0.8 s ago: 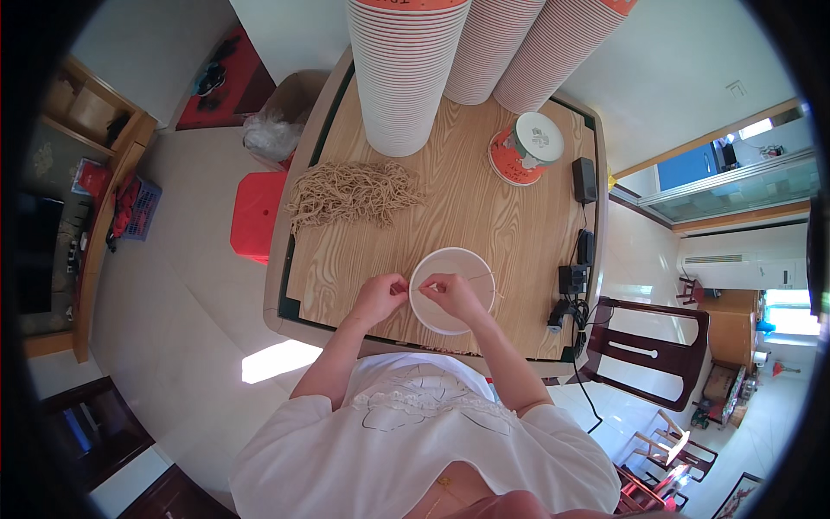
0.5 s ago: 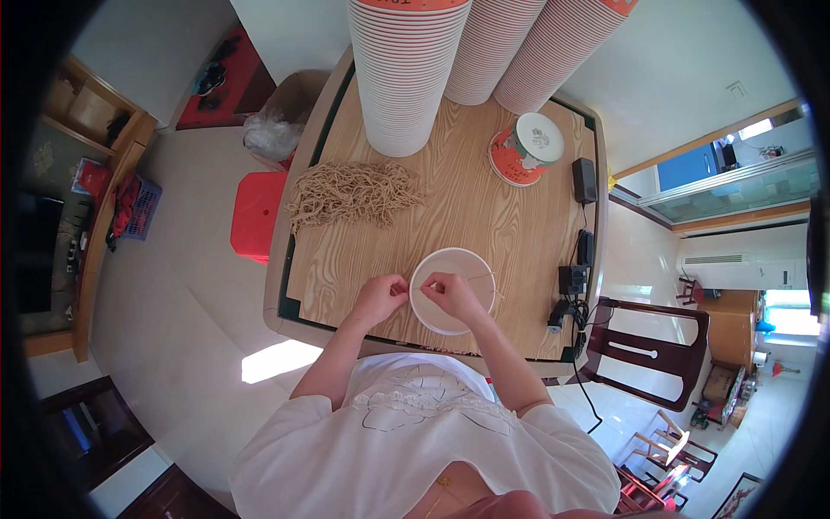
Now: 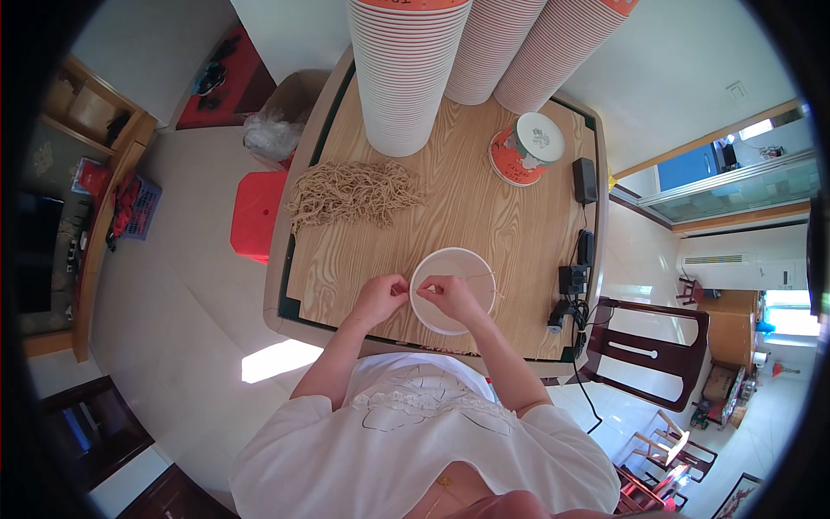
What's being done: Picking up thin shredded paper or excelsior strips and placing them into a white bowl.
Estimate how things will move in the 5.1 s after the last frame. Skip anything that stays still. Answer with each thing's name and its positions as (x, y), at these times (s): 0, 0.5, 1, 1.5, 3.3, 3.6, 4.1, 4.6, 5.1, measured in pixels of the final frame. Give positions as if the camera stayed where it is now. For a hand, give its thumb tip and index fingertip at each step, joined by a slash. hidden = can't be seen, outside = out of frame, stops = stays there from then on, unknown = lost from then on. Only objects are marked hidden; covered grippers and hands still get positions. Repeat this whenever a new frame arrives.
paper bucket with white interior: (453, 291) (452, 291) (452, 291) (452, 291) (453, 291) (453, 291) (470, 284) (472, 278) (469, 285)
right hand: (423, 294)/(424, 291) (420, 294)/(421, 292) (422, 290)/(419, 291) (423, 287)/(424, 283) (419, 292)/(424, 289) (417, 293)/(421, 289) (416, 309)/(417, 301) (405, 318)/(402, 299) (448, 248)/(450, 246)

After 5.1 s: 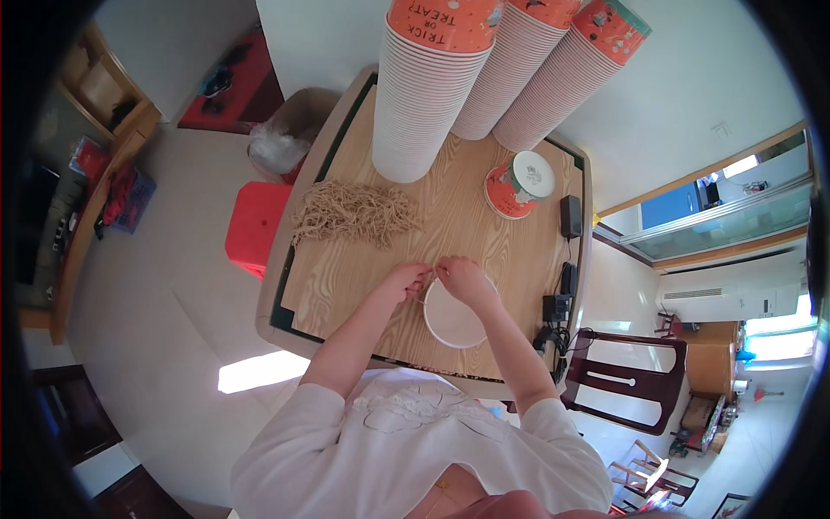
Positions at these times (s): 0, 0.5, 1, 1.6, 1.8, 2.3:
paper bucket with white interior: (460, 308) (443, 332) (440, 335) (434, 333) (433, 335) (439, 339)
single tan twine strand: (455, 309) (444, 327) (434, 330) (423, 329) (422, 331) (431, 335)
left hand: (429, 267)/(424, 271) (435, 276)/(435, 279) (438, 289)/(435, 295) (433, 290)/(439, 290) (435, 292)/(441, 291) (439, 296)/(439, 296)
right hand: (443, 271)/(444, 270) (435, 285)/(442, 284) (440, 285)/(441, 287) stops

